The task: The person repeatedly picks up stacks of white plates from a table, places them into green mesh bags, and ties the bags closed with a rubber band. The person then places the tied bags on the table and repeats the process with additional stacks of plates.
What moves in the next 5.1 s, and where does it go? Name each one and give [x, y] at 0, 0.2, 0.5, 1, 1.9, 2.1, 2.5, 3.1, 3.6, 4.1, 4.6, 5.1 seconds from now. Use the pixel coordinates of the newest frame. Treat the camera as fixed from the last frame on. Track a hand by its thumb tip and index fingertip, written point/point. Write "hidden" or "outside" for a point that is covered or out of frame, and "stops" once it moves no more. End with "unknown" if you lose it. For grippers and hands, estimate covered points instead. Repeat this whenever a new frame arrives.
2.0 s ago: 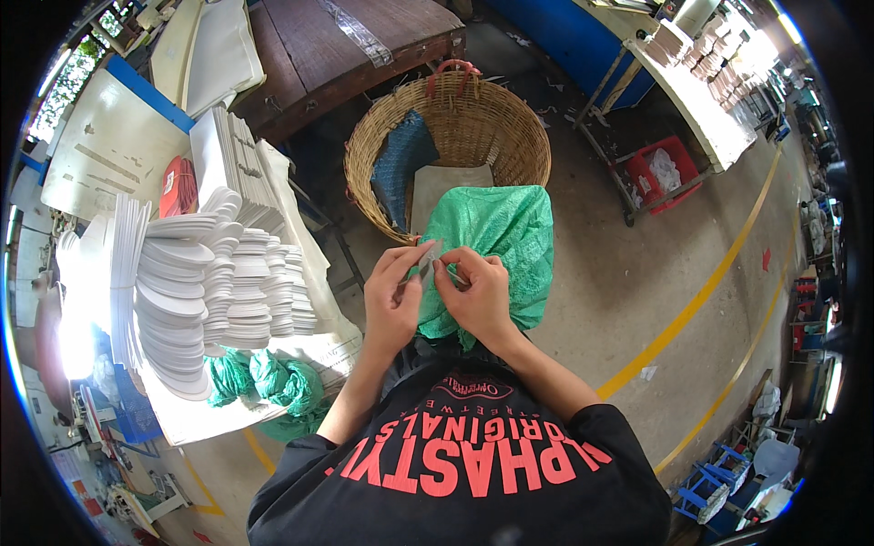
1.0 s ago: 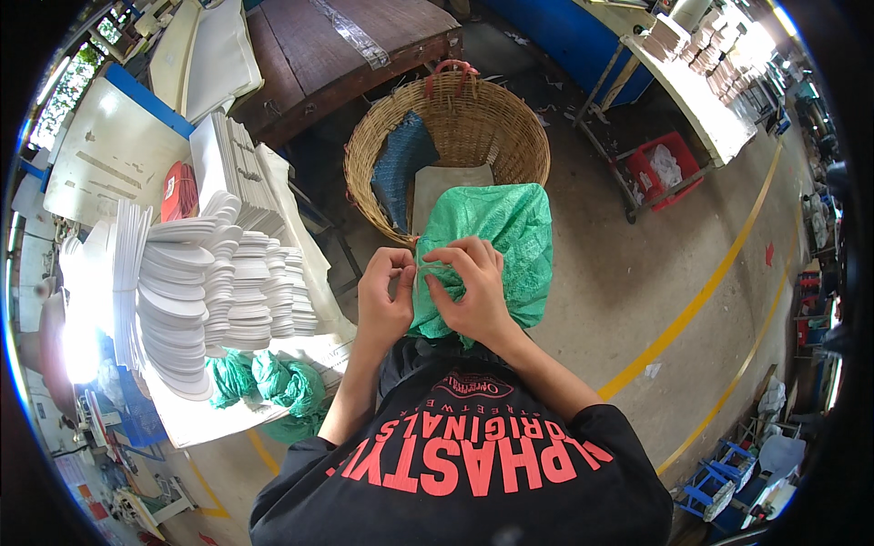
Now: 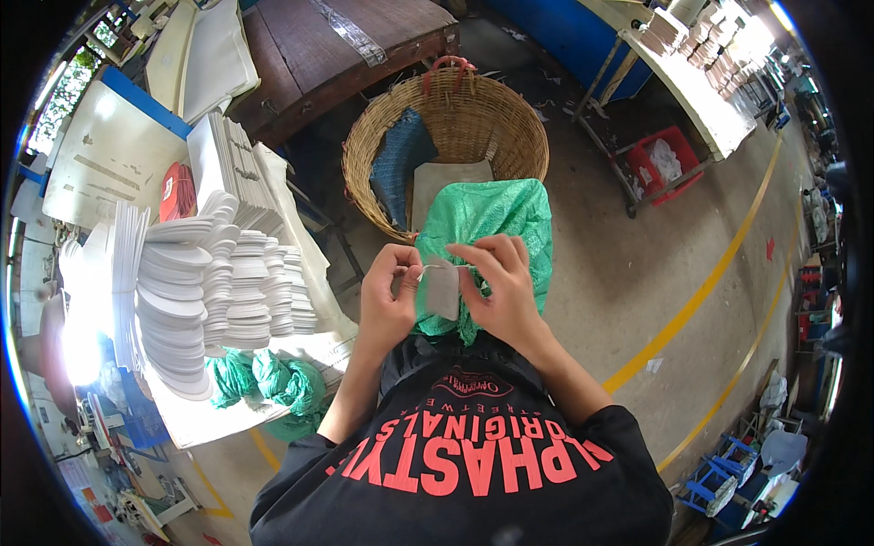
small grey paper tag: [442, 291] [435, 289] [447, 300] [449, 280] [441, 270] [440, 268] [436, 264] [459, 281] [449, 279] [443, 279] [441, 281] [456, 284]
left hand: [418, 265]/[416, 265] [432, 265]/[429, 261] [444, 272]/[441, 259] [453, 287]/[458, 261] [438, 277]/[456, 270] [437, 274]/[454, 268] [444, 277]/[461, 259] [451, 270]/[454, 261] [461, 268]/[457, 262] [430, 264]/[431, 259] [446, 274]/[444, 267] [461, 274]/[457, 257]
right hand: [465, 272]/[458, 256] [454, 279]/[450, 263] [456, 277]/[457, 267] [474, 260]/[473, 257] [472, 267]/[472, 262] [471, 270]/[470, 266] [469, 268]/[470, 259] [471, 261]/[469, 260] [468, 263]/[470, 257] [472, 270]/[473, 264] [461, 275]/[460, 264] [479, 261]/[485, 260]

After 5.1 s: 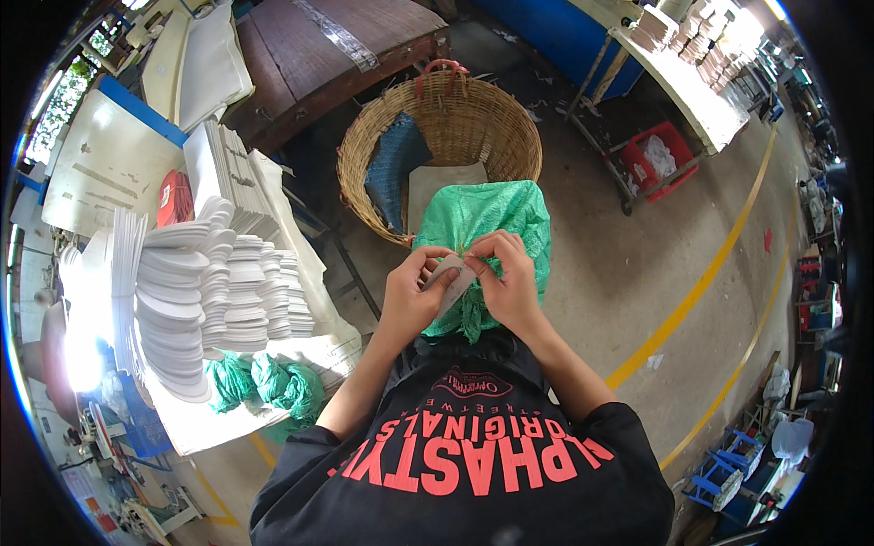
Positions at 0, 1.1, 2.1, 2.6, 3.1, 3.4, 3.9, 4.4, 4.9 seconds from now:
small grey paper tag: [449, 283] [450, 306] [441, 308] [450, 304] [451, 291] [456, 290] [454, 295] stops
left hand: [454, 273]/[450, 257] [460, 289]/[471, 285] [465, 282]/[468, 285] [466, 278]/[467, 279] [462, 280]/[453, 278] [464, 279]/[458, 276] [469, 277]/[464, 270] [459, 293]/[457, 281] [463, 291]/[460, 285]
right hand: [472, 259]/[478, 258] [469, 277]/[468, 276] [470, 301]/[472, 294] [485, 293]/[487, 289] [476, 282]/[480, 275] stops

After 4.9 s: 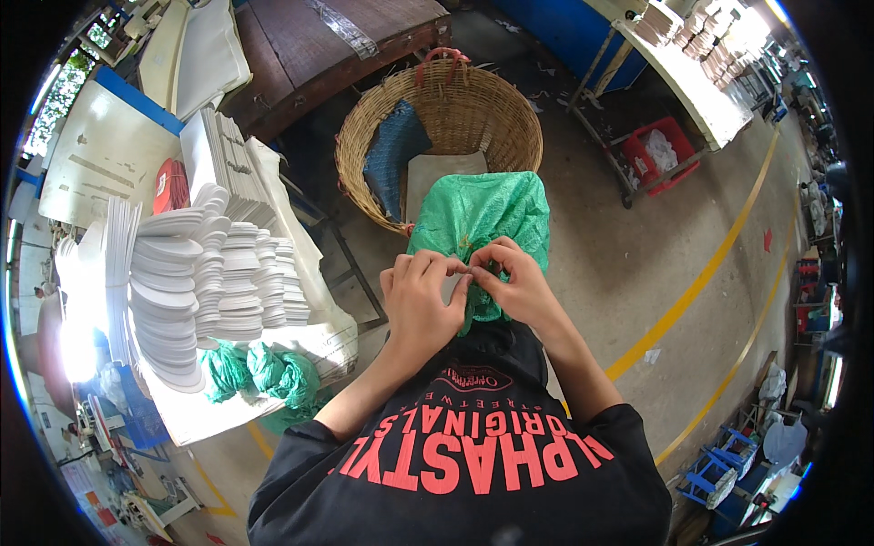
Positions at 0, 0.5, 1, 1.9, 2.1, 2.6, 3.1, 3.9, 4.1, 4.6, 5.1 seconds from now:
filled green woven sack, tied shut: [482, 235] [475, 236] [435, 293] [428, 477] [399, 493] [366, 498] [344, 476] [316, 439] stops
small grey paper tag: [452, 287] [447, 293] [439, 322] [433, 469] [412, 483] [331, 478] [316, 487] [306, 472] [306, 472] hidden hidden
crumpled green woven sack: [283, 371] [283, 371] [283, 371] [283, 371] [283, 371] [283, 371] [283, 371] [304, 378] [310, 359] [351, 267] [357, 276]
left hand: [460, 280]/[457, 274] [447, 290]/[447, 285] [429, 320]/[419, 296] [463, 444]/[446, 436] [443, 464]/[434, 456] [361, 469]/[364, 466] [342, 448]/[332, 443] [318, 424]/[303, 414] [308, 399]/[294, 388] [276, 353]/[285, 340] [307, 298]/[316, 286]
right hand: [474, 274]/[473, 266] [473, 276]/[476, 257] [470, 311]/[494, 310] [458, 469]/[479, 457] [425, 484]/[436, 471] [373, 492]/[368, 482] [354, 423]/[339, 410] [285, 362]/[302, 368] [279, 334]/[302, 350] [444, 120]/[443, 145] [466, 211]/[475, 186]

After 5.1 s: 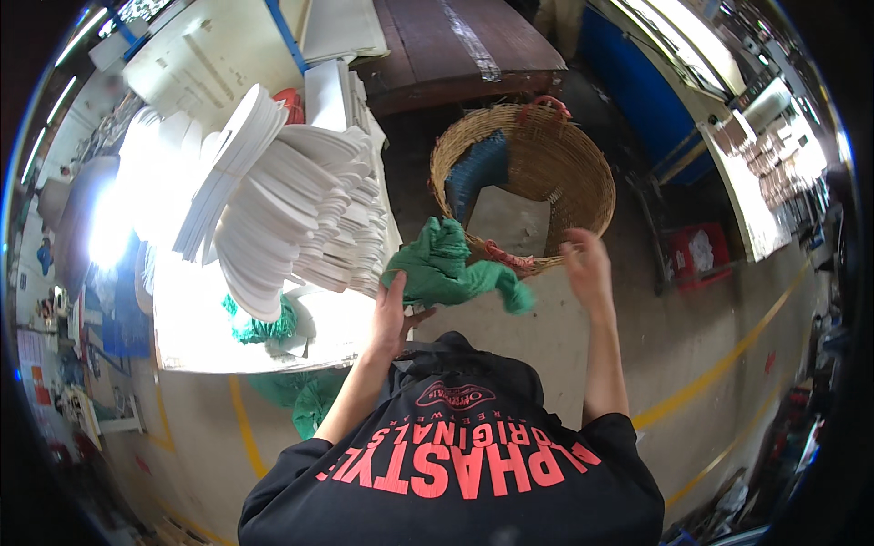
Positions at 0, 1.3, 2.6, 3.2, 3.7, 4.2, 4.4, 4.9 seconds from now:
crumpled green woven sack: [448, 270] [513, 343] [472, 298] [505, 308] [476, 353] [480, 336] [468, 343] [437, 338]
left hand: [401, 273]/[406, 266] [495, 357]/[513, 315] [378, 263]/[392, 258] [394, 283]/[393, 269] [446, 331]/[447, 324] [414, 348]/[405, 309] [430, 357]/[428, 317] [408, 349]/[400, 317]
right hand: [563, 247]/[574, 230] [533, 302]/[519, 309] [581, 303]/[576, 309] [650, 287]/[641, 284] [495, 321]/[492, 300] [485, 264]/[469, 207] [348, 161]/[277, 105] [263, 140]/[223, 118]

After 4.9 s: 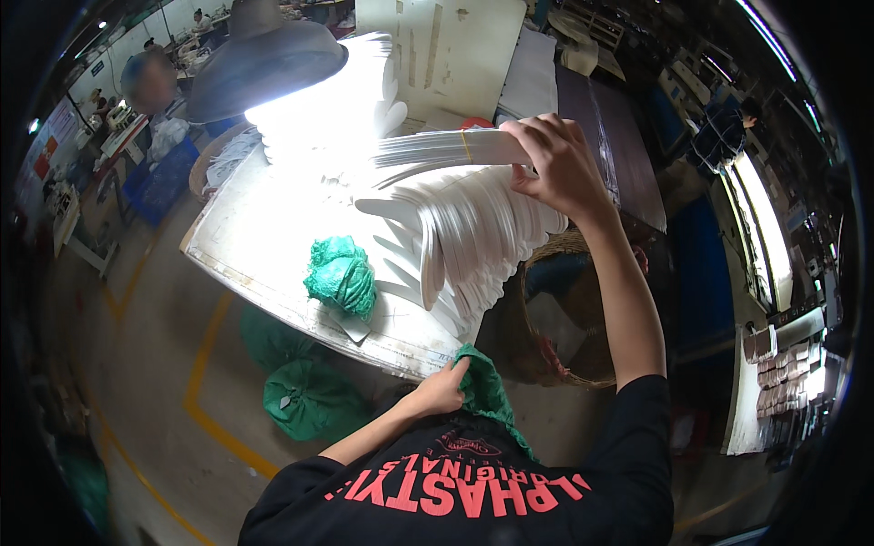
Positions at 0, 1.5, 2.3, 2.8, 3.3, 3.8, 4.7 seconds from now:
crumpled green woven sack: [486, 393] [485, 409] [497, 393] [517, 373] [525, 339] [523, 347] [501, 339]
thin bundle of white insoles: [451, 150] [364, 323] stops
thick bundle of white insoles: [471, 218] [470, 192] [495, 188] [609, 297] [534, 367] [525, 371] [519, 373]
left hand: [458, 390]/[467, 361] [455, 394]/[466, 370] [466, 396]/[460, 372] [504, 364]/[485, 328] [524, 362]/[508, 317] [551, 376]/[555, 342] [501, 370]/[494, 333]
right hand: [514, 165]/[504, 123] [476, 249]/[503, 191] [534, 238]/[552, 181] [639, 323]/[612, 311] [567, 361]/[553, 355] [540, 357]/[532, 351] [524, 361]/[518, 358]

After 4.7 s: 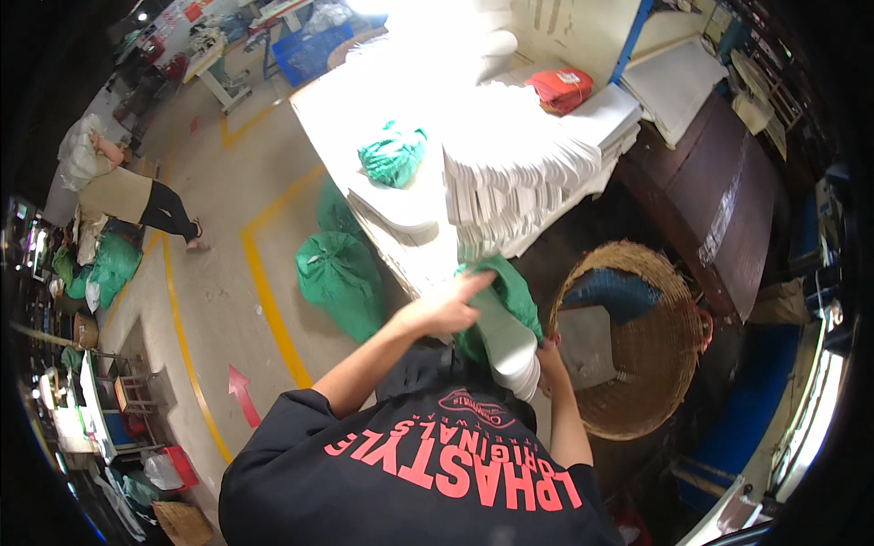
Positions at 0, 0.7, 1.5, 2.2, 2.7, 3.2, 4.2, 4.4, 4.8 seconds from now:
crumpled green woven sack: [508, 298] [508, 330] [516, 329] [491, 337] [455, 349] [343, 362] [300, 417] [308, 397] [332, 386]
thick bundle of white insoles: [505, 344] [500, 355] [515, 341] [484, 342] [464, 360] [345, 374] [309, 402] [301, 408] hidden
left hand: [470, 311]/[487, 272] [432, 327]/[451, 290] [452, 309]/[464, 250] [439, 319]/[444, 277] [383, 367]/[379, 326] [297, 422]/[289, 407] [264, 449]/[234, 433] [282, 439]/[257, 421] [282, 417]/[259, 398]
right hand: [526, 344]/[524, 338] [563, 371]/[565, 366] [585, 331]/[576, 329] [558, 387]/[568, 375] [530, 372]/[533, 363] [434, 332]/[408, 326] [365, 330]/[344, 338] [376, 330]/[360, 335] [421, 303]/[406, 319]

